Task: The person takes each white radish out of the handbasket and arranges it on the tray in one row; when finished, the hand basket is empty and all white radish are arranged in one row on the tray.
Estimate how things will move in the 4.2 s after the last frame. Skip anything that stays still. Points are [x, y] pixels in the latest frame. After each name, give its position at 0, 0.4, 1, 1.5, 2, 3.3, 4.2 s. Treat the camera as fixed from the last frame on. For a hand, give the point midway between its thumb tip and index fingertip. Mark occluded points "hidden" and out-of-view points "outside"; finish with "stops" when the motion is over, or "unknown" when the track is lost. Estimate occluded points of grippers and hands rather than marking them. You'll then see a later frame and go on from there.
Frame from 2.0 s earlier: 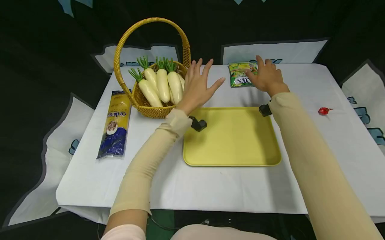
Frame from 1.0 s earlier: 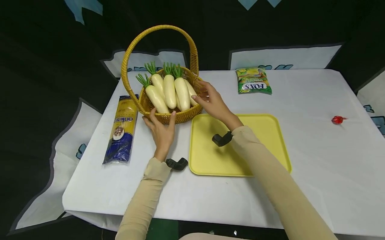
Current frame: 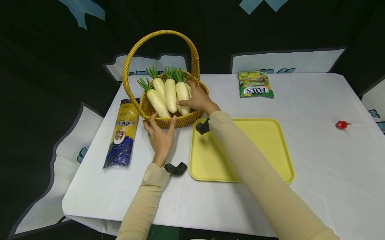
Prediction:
white radish with green top: [182, 96] [183, 95] [183, 95] [186, 90] [194, 98] [196, 148] [199, 149]
right hand: [179, 91] [177, 93] [177, 93] [182, 86] [191, 94] [195, 143] [197, 135]

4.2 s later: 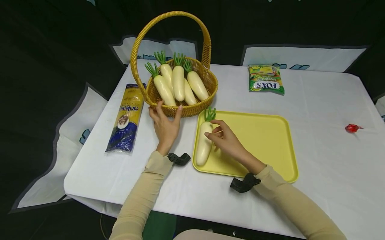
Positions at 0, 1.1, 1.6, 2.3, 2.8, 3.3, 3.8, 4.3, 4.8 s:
right hand: [203, 127] [193, 86] [182, 76] [176, 81] [177, 80] [177, 81] [175, 83] [176, 80] [184, 79]

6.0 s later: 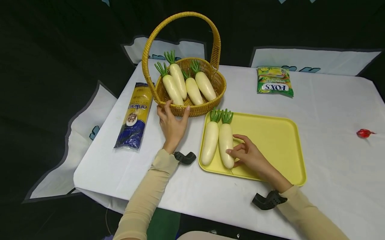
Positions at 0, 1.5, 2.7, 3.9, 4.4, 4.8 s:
right hand: [225, 142] [218, 120] [194, 84] [198, 84] [198, 83] [193, 81]

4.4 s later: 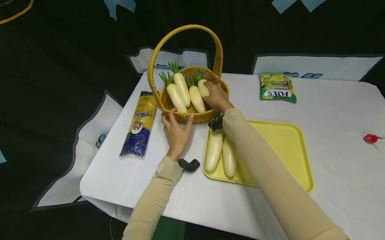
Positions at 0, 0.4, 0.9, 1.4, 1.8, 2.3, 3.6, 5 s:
white radish with green top: [204, 89] [202, 93] [203, 88] [233, 103] [251, 137] [245, 148] [244, 162] [244, 162]
right hand: [201, 90] [197, 89] [201, 82] [233, 97] [249, 131] [245, 142] [238, 128] [196, 83]

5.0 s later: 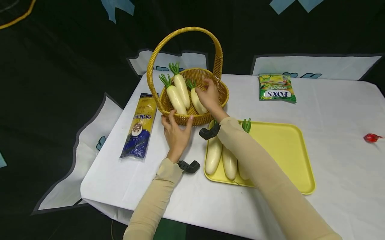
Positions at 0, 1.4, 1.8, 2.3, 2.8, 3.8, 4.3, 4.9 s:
white radish with green top: [197, 101] [197, 98] [196, 99] [194, 96] [201, 92] [264, 146] [265, 152] [261, 155]
right hand: [195, 84] [195, 97] [191, 97] [189, 91] [199, 85] [264, 140] [263, 148] [258, 154]

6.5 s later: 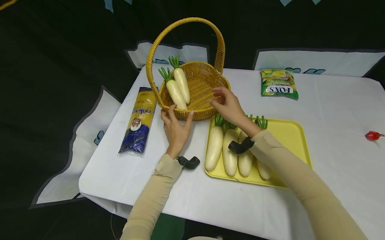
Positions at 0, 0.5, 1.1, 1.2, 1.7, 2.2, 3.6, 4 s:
white radish with green top: [176, 94] [176, 94] [175, 92] [174, 91] [174, 91] [173, 92] [191, 81] [206, 89]
right hand: [205, 96] [176, 87] [174, 93] [174, 93] [173, 96] [170, 95] [191, 80] [208, 86]

